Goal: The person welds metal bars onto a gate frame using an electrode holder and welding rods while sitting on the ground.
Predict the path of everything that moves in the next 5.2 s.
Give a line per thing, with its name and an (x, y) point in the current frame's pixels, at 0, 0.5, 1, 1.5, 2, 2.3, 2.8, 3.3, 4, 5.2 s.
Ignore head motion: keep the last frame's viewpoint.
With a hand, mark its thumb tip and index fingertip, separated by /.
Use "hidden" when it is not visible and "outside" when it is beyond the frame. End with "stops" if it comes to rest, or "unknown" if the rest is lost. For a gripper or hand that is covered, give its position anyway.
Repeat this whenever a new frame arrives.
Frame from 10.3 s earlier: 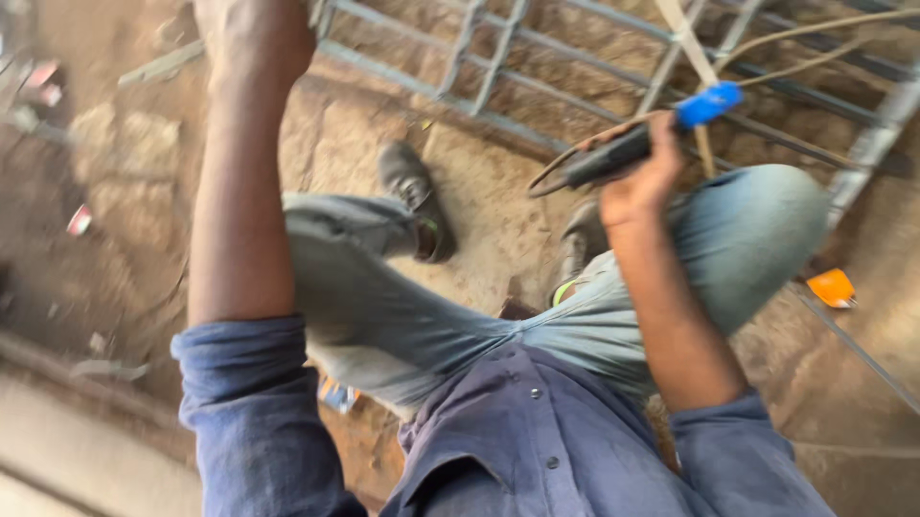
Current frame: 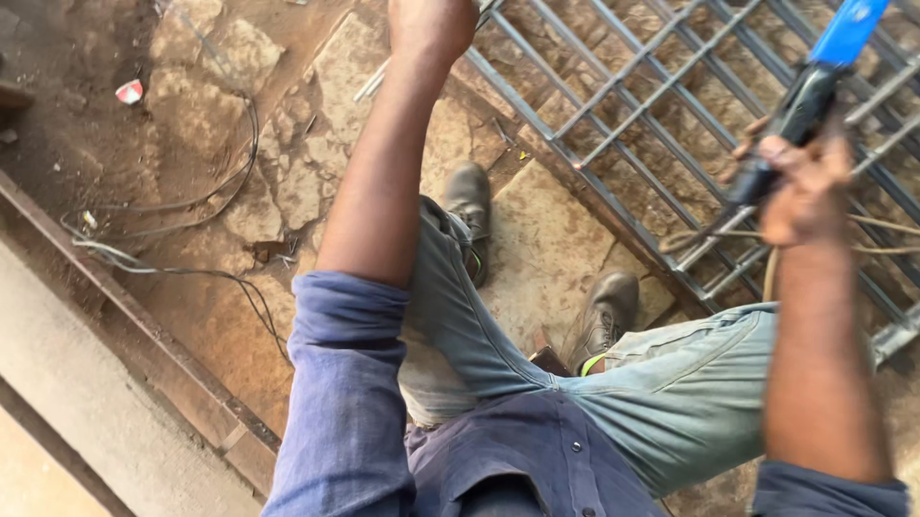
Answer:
blue and black electrode holder: (808, 98) (635, 75) (597, 51) (583, 53) (584, 54) (575, 56) (580, 51) (580, 48) (573, 40) (568, 44)
bunch of welding rods: hidden (374, 55) (331, 101) (347, 87) (337, 109) (332, 113) (333, 116) (345, 109) stops
right hand: (765, 150)/(798, 92) (644, 103)/(640, 72) (612, 59)/(602, 48) (599, 43)/(589, 53) (597, 45)/(589, 52) (587, 46)/(579, 52) (593, 39)/(582, 51) (592, 37)/(582, 47) (584, 45)/(576, 36) (575, 50)/(568, 40)

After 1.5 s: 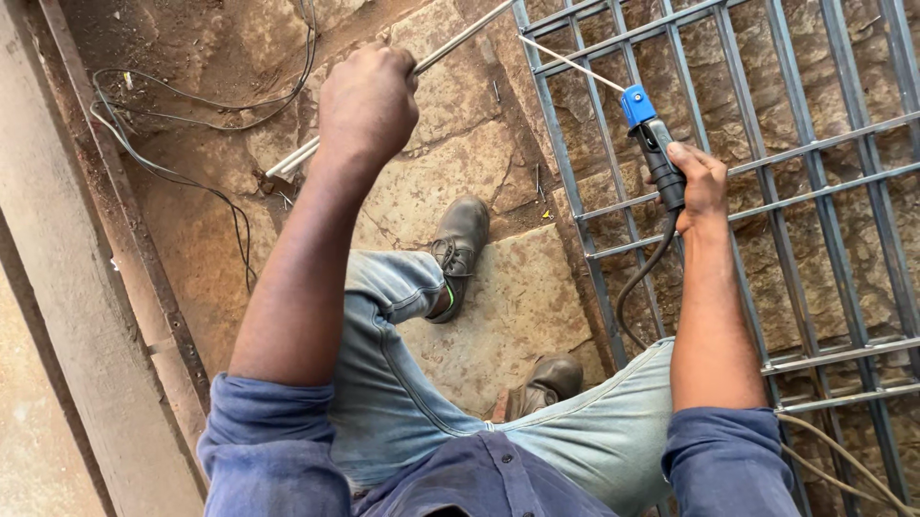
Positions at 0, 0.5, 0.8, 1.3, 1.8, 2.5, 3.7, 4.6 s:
blue and black electrode holder: (654, 144) (655, 145) (646, 142) (652, 141) (653, 139) (650, 128) (642, 130) (678, 165)
bunch of welding rods: (391, 86) (377, 99) (368, 103) (366, 108) (379, 108) (384, 104) (382, 106) (394, 97)
left hand: (407, 77)/(403, 83) (392, 96)/(391, 96) (383, 100)/(381, 94) (382, 104)/(381, 101) (395, 103)/(401, 99) (401, 100)/(401, 101) (397, 103)/(406, 98) (406, 101)/(411, 100)
right hand: (674, 143)/(661, 146) (672, 144)/(662, 144) (661, 140)/(652, 139) (669, 137)/(655, 141) (668, 136)/(657, 138) (656, 140)/(656, 125) (645, 141)/(645, 126) (695, 160)/(684, 159)

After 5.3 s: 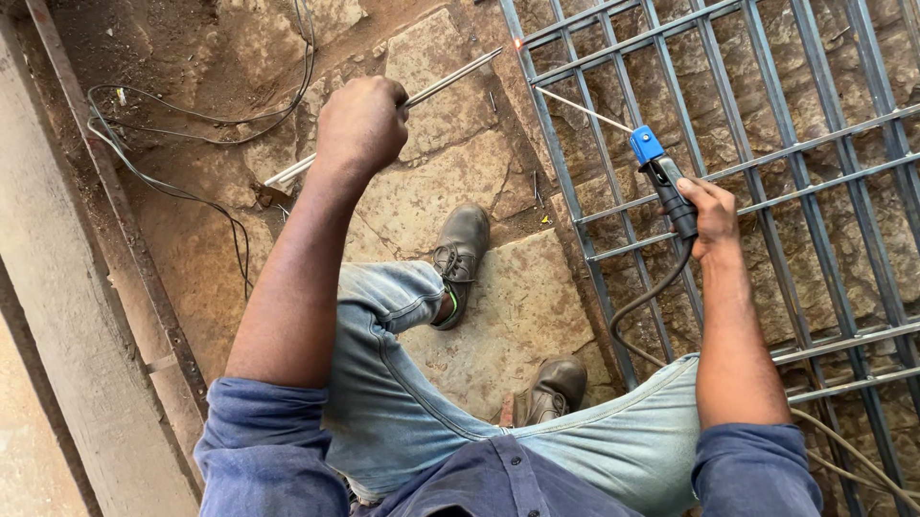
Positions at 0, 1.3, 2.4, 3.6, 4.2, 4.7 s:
blue and black electrode holder: (664, 178) (662, 177) (658, 169) (651, 171) (664, 132) (618, 144)
bunch of welding rods: (384, 116) (389, 113) (390, 111) (380, 117) (394, 118) (405, 128)
left hand: (397, 110)/(403, 111) (399, 106)/(404, 110) (399, 108)/(404, 107) (399, 110)/(401, 113) (415, 115)/(417, 111) (426, 126)/(424, 126)
right hand: (681, 178)/(673, 172) (679, 174)/(667, 170) (671, 172)/(664, 162) (662, 174)/(655, 166) (685, 128)/(656, 123) (623, 139)/(609, 146)

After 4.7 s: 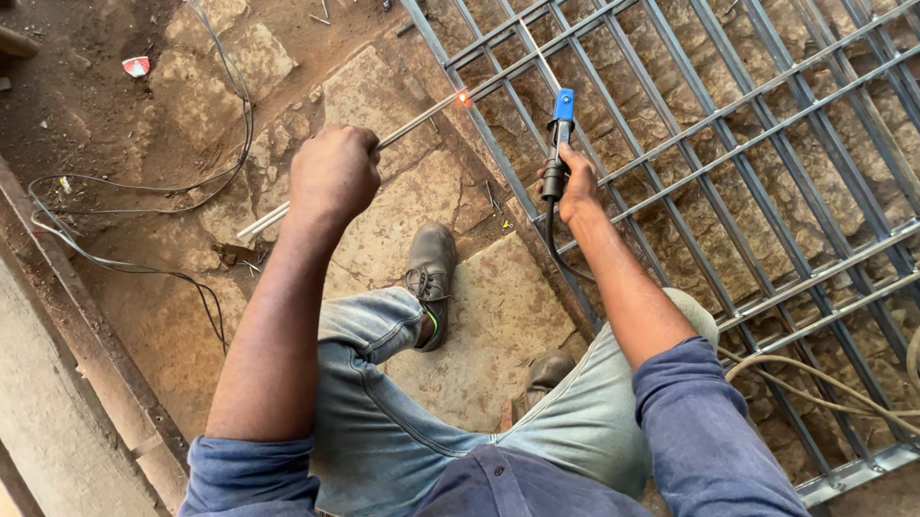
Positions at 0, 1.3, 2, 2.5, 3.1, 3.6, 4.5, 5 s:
blue and black electrode holder: (559, 141) (553, 136) (555, 137) (554, 135) (571, 152) (557, 186) (551, 173) (553, 170)
bunch of welding rods: (352, 162) (352, 164) (350, 167) (353, 164) (373, 117) (360, 123) (373, 145) (375, 143)
left hand: (371, 156)/(371, 157) (367, 159)/(369, 160) (368, 160)/(366, 163) (371, 155)/(371, 160) (394, 115)/(397, 110) (381, 122)/(387, 110) (383, 150)/(390, 137) (386, 146)/(394, 139)
right hand: (562, 134)/(552, 144) (543, 143)/(543, 144) (545, 141)/(545, 137) (544, 140)/(545, 137) (569, 149)/(567, 146) (554, 184)/(550, 189) (544, 177)/(549, 167) (544, 174)/(543, 173)

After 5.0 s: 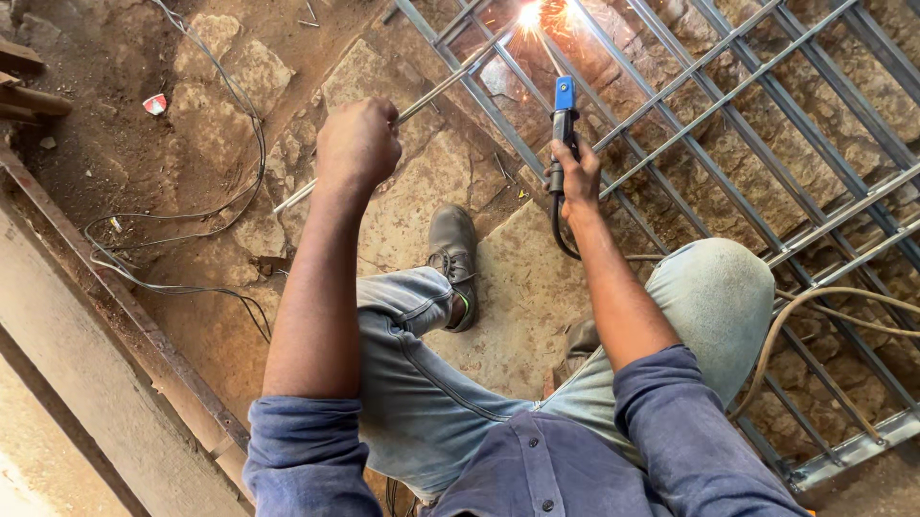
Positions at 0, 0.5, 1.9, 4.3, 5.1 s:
blue and black electrode holder: (562, 129) (563, 130) (720, 73) hidden hidden
bunch of welding rods: (377, 134) (388, 128) (387, 64) (419, 479) hidden
left hand: (387, 134)/(395, 126) (389, 137)/(395, 131) (393, 70)/(401, 57) (475, 418)/(469, 415) (288, 269)/(290, 264)
right hand: (553, 134)/(553, 134) (555, 136)/(556, 131) (742, 50)/(710, 57) unknown

